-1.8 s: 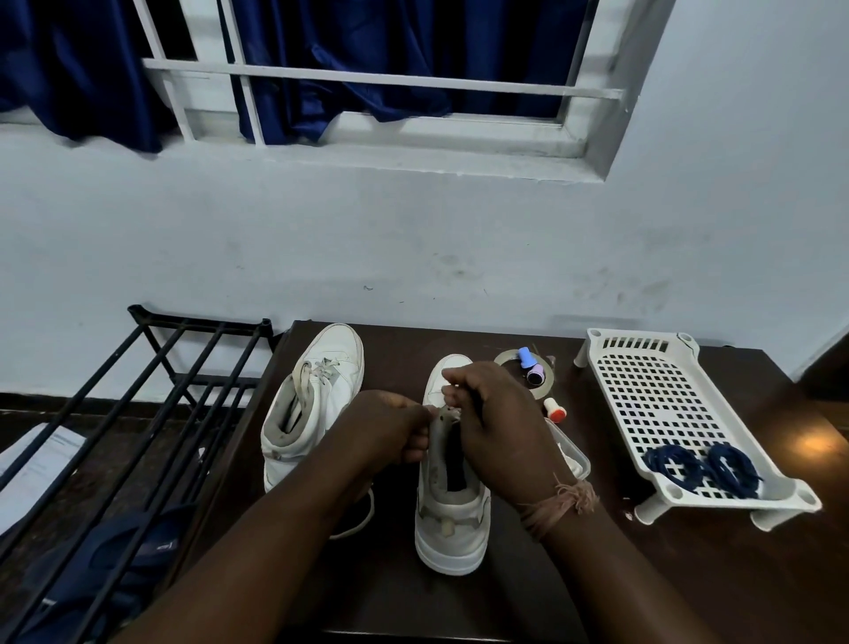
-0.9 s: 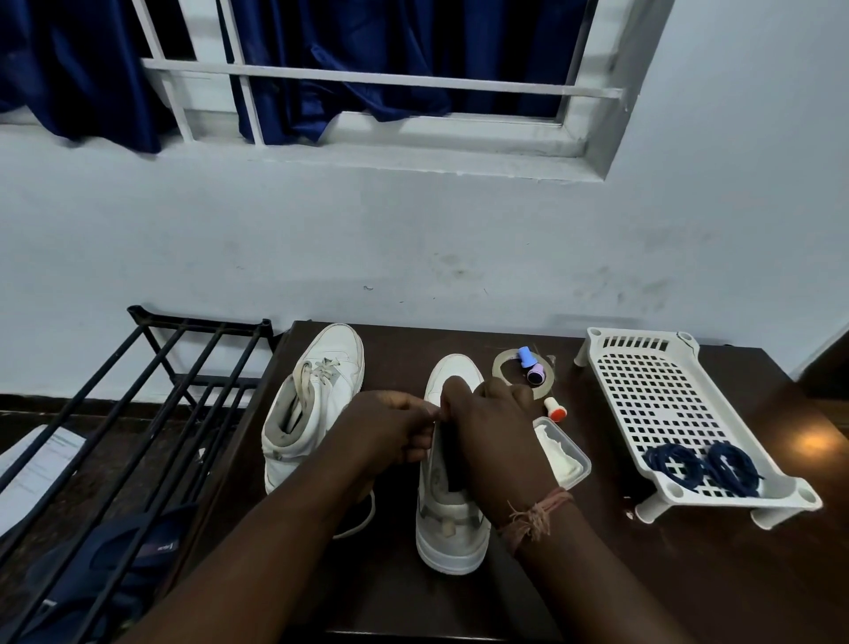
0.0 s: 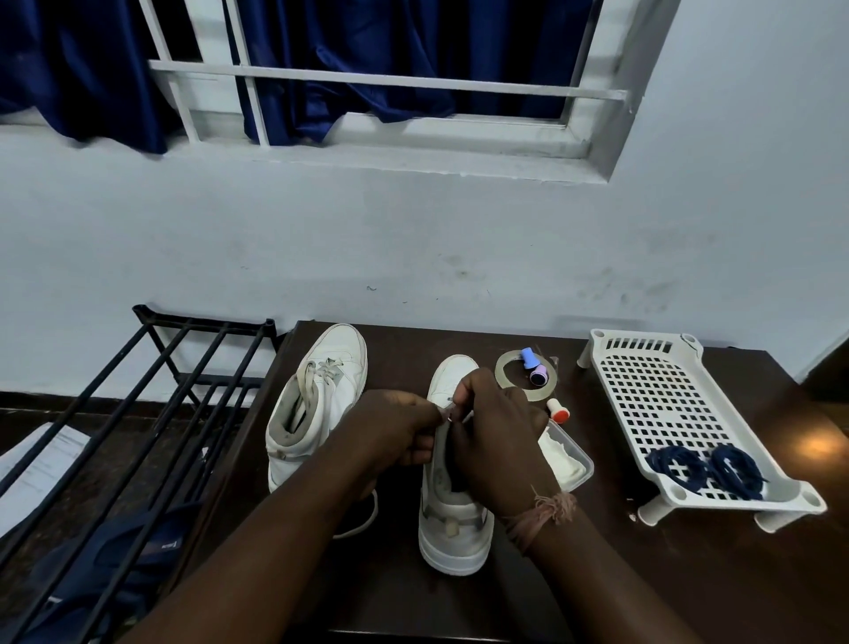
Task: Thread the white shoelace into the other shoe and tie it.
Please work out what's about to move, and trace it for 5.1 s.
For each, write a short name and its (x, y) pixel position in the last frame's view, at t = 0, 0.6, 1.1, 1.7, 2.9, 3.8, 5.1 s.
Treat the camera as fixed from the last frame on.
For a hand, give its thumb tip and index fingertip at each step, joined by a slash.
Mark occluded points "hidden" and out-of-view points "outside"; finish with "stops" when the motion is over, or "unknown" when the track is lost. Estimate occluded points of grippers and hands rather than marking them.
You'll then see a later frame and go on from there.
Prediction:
white shoelace: (444, 413) (446, 411) (430, 408) (425, 404) (431, 417) (420, 397) (456, 413)
left hand: (441, 414)/(444, 423) (434, 419)/(444, 422) (385, 364)/(404, 375) (390, 328)/(401, 361) (412, 403)/(396, 421) (374, 338)/(385, 345) (466, 412)/(458, 421)
right hand: (465, 422)/(458, 403) (458, 410)/(464, 407) (467, 419)/(492, 415) (468, 430)/(489, 399) (466, 413)/(472, 403) (512, 350)/(505, 380) (486, 422)/(485, 438)

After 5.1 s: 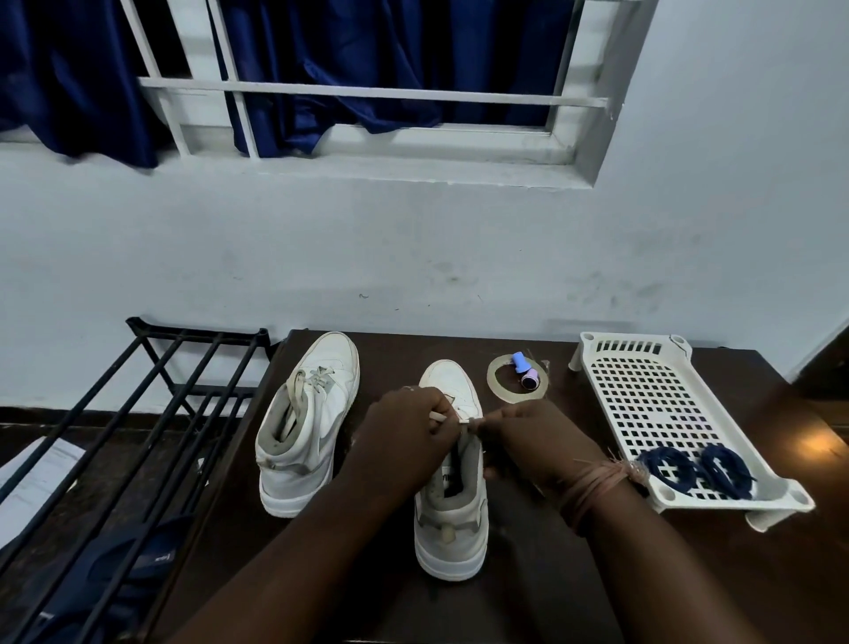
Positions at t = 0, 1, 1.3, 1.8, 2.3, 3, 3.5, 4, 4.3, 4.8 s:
left hand: (453, 417)/(446, 426) (465, 416)/(457, 420) (463, 417)/(465, 428) (461, 429)/(442, 399) (469, 428)/(429, 415) (453, 417)/(436, 431) (433, 407)/(420, 439) (424, 404)/(410, 431) (399, 401)/(393, 426) (402, 388)/(415, 398)
right hand: (474, 427)/(474, 443) (488, 433)/(475, 443) (487, 432)/(472, 442) (508, 419)/(494, 430) (484, 421)/(485, 440) (526, 357)/(533, 392) (467, 405)/(480, 431) (515, 404)/(520, 428) (532, 410)/(541, 436) (487, 400)/(483, 436)

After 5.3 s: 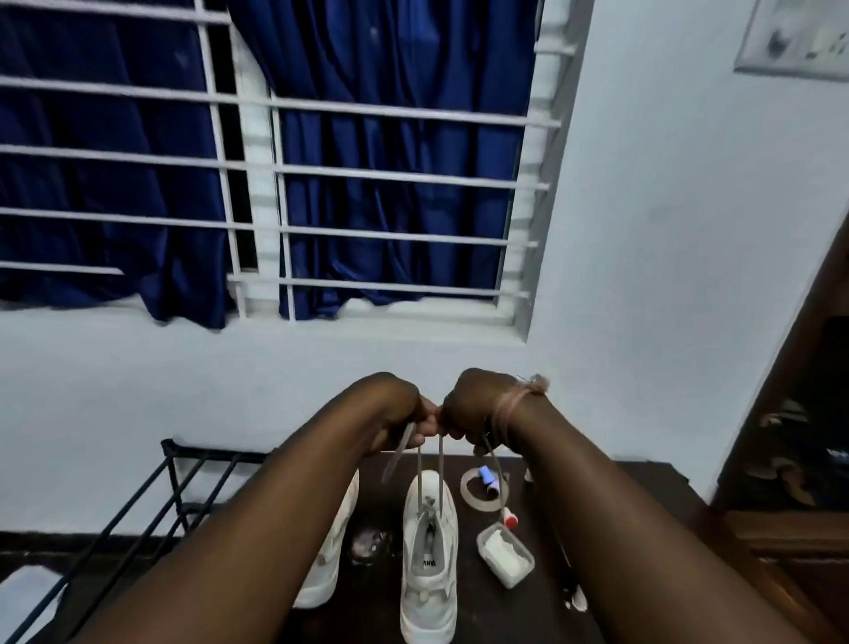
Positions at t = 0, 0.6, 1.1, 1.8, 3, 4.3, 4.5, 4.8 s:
white shoelace: (431, 467) (433, 416) (431, 401) (440, 405) (417, 508) (417, 514) stops
left hand: (420, 411)/(440, 420) (408, 331)/(432, 340) (433, 295)/(428, 301) (441, 291)/(447, 290) (416, 502)/(412, 503) (419, 493)/(413, 496) (414, 493)/(411, 496) (415, 500)/(411, 500)
right hand: (448, 424)/(450, 433) (468, 335)/(439, 327) (445, 298)/(438, 297) (456, 292)/(449, 314) (433, 486)/(426, 497) (429, 508)/(431, 508) (425, 505)/(421, 501) (423, 515)/(422, 512)

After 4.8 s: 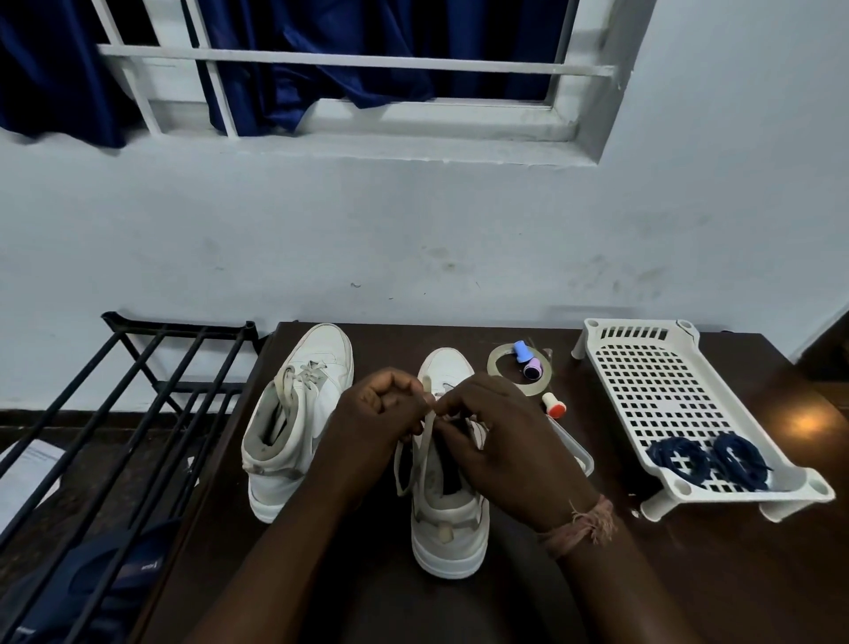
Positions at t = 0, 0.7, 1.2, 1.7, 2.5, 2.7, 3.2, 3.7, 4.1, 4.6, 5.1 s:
white shoelace: (428, 422) (441, 419) (456, 411) (458, 410) (451, 405) (453, 405) (454, 386) (457, 407) (454, 427) (453, 407) (467, 402)
left hand: (428, 399)/(422, 399) (343, 356)/(335, 379) (421, 396)/(388, 438) (412, 404)/(415, 383) (404, 398)/(379, 393) (408, 396)/(408, 396) (430, 354)/(449, 354) (418, 362)/(434, 340) (409, 356)/(428, 342) (436, 371)/(467, 344) (470, 414)/(451, 393)
right hand: (442, 423)/(440, 418) (565, 362)/(576, 374) (502, 401)/(528, 438) (487, 406)/(483, 414) (491, 391)/(520, 423) (494, 383)/(519, 417) (490, 361)/(467, 356) (497, 359)/(484, 356) (506, 379)/(494, 377) (480, 404)/(471, 374) (477, 419)/(473, 398)

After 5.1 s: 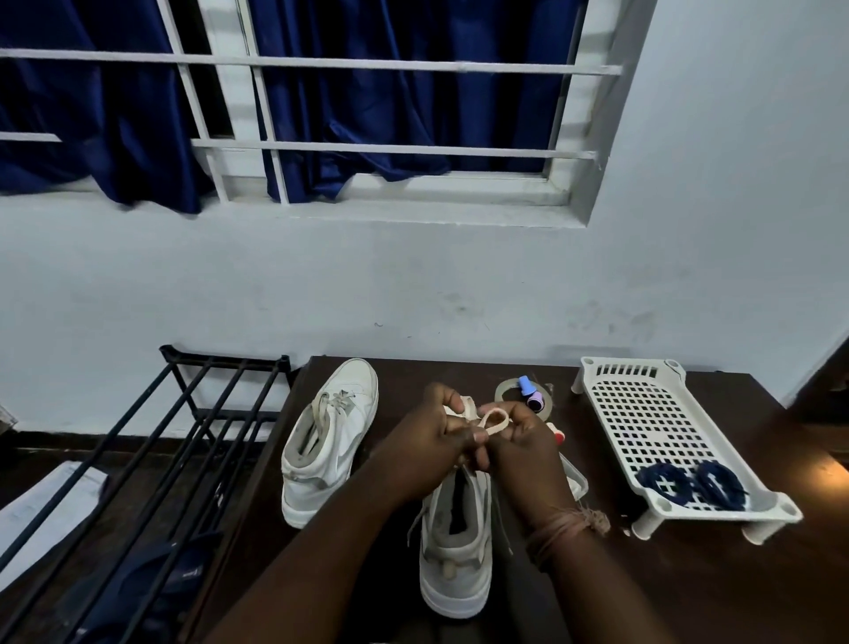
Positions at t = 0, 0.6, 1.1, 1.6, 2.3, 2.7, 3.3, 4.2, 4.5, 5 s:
white sneaker: (456, 511) (456, 511) (456, 511) (456, 511) (456, 511) (456, 511) (463, 504) (455, 477) stops
white shoelace: (475, 422) (465, 425) (461, 433) (456, 434) (459, 421) (460, 452) (458, 449) (450, 426) (457, 426) (458, 446)
left hand: (478, 432)/(462, 414) (464, 424)/(481, 420) (463, 430)/(468, 425) (446, 414)/(451, 422) (437, 419)/(446, 412) (401, 427)/(411, 423) (448, 438)/(457, 401) (443, 426)/(451, 428) (431, 421)/(440, 427) (439, 450)/(461, 441)
right hand: (483, 436)/(480, 419) (476, 413)/(465, 414) (470, 417)/(475, 439) (463, 433)/(472, 423) (490, 410)/(488, 412) (554, 441)/(545, 436) (477, 455)/(480, 434) (469, 426)/(475, 443) (494, 420)/(478, 426) (475, 449)/(473, 438)

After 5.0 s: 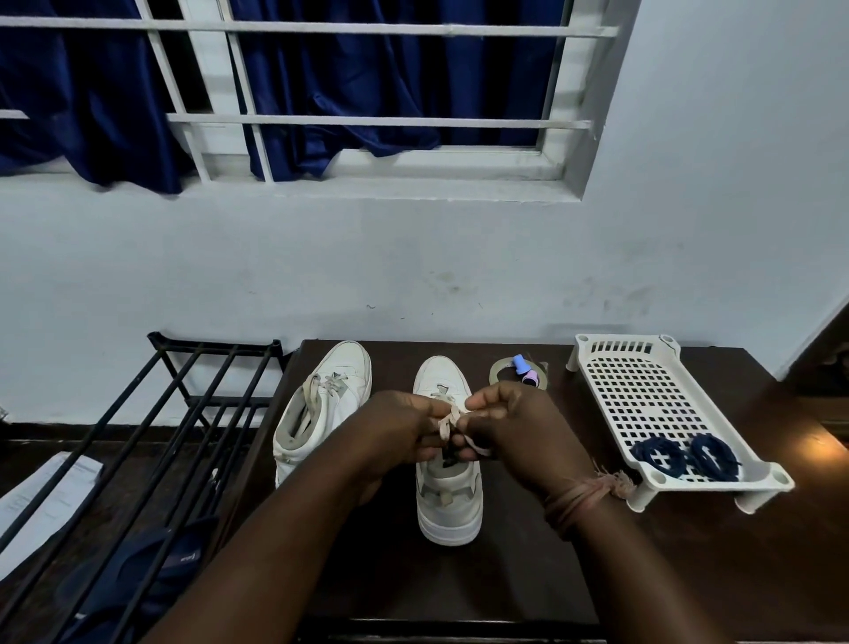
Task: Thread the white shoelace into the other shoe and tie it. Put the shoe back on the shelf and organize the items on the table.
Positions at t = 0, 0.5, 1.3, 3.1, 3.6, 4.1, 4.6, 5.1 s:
white sneaker: (448, 455) (448, 455) (433, 455) hidden hidden (17, 509) outside outside
white sneaker: (318, 413) (318, 413) (318, 413) (319, 444) (143, 509) outside outside outside
white shoelace: (451, 424) (444, 436) (431, 414) hidden hidden outside outside outside
left hand: (432, 428)/(455, 418) (439, 445)/(464, 445) (410, 426)/(425, 428) (327, 438)/(323, 446) unknown
right hand: (468, 427)/(466, 415) (465, 437)/(450, 449) (444, 433)/(442, 438) unknown

